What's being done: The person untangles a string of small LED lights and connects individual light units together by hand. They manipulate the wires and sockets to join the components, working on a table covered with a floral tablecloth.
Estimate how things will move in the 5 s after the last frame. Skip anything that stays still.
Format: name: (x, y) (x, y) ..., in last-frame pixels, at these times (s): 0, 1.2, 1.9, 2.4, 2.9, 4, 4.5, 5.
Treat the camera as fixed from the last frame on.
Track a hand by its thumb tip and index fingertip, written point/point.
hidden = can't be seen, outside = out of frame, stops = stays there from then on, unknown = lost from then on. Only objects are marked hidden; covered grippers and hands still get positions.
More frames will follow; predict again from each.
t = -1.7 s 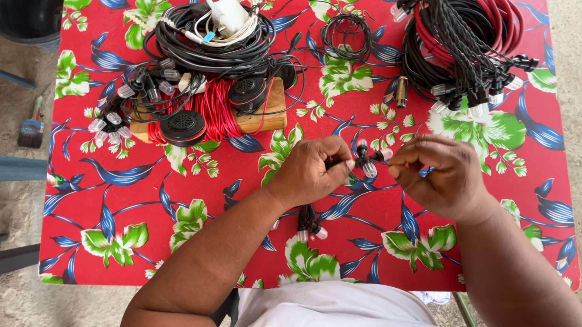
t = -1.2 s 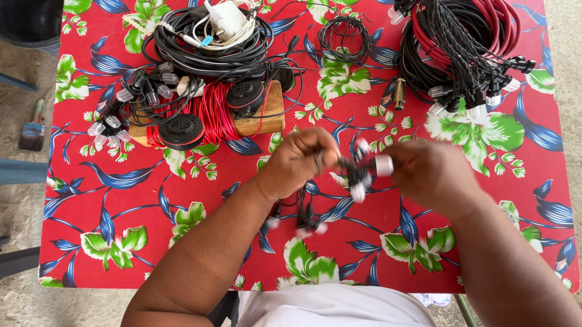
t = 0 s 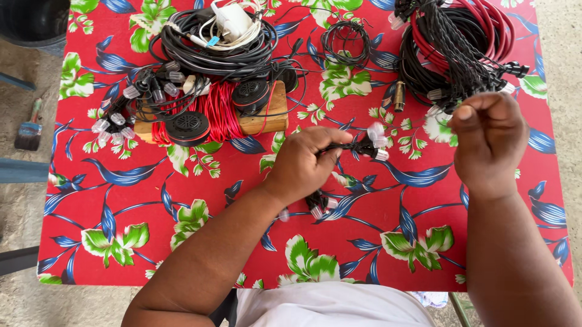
short black LED light string with clear bulbs: (338, 153) (338, 147) (324, 137) (336, 138) (316, 154) (309, 160) (264, 152) (267, 166)
left hand: (338, 149)/(346, 138) (335, 150)/(335, 138) (326, 134)/(327, 127) (327, 136)/(332, 130) (202, 155)/(204, 137) (300, 204)/(292, 186) (13, 172)/(43, 172) outside
right hand: (460, 108)/(463, 116) (534, 107)/(521, 123) (470, 145)/(441, 139) (399, 140)/(401, 132) (546, 98)/(536, 109) (506, 104)/(503, 115) (548, 101)/(528, 116) (560, 91)/(550, 96)

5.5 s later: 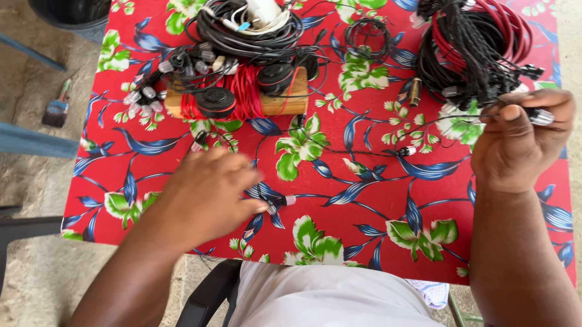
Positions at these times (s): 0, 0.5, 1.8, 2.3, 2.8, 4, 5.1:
short black LED light string with clear bulbs: (314, 145) (326, 144) (387, 155) (395, 130) (395, 139) (391, 132) (407, 136)
left hand: (267, 210)/(260, 179) (388, 153)/(391, 128) (409, 142)/(412, 130) (395, 128)/(395, 121) (392, 129)/(401, 118) (394, 122)/(392, 121) (406, 139)/(407, 129)
right hand: (513, 108)/(523, 114) (511, 142)/(476, 139) (418, 139)/(428, 127) (543, 98)/(543, 92) (468, 133)/(434, 129) (399, 147)/(402, 137) (407, 138)/(410, 132)

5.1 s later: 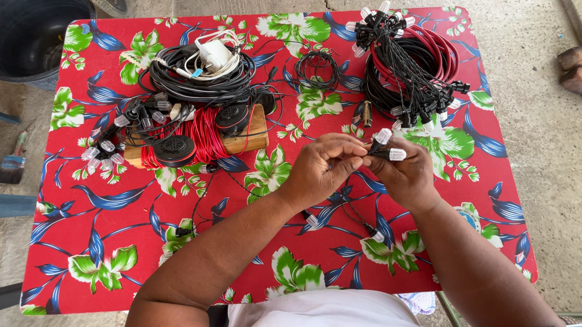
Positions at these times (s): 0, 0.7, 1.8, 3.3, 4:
short black LED light string with clear bulbs: (364, 159) (354, 162) (322, 193) (362, 159) (368, 181)
left hand: (362, 163)/(362, 153) (354, 168)/(357, 180) (340, 185)/(334, 200) (359, 166)/(365, 144) (375, 189)/(372, 181)
right hand: (364, 160)/(366, 154) (444, 122)/(443, 121) (344, 189)/(344, 180) (364, 160)/(362, 158) (387, 178)/(396, 165)

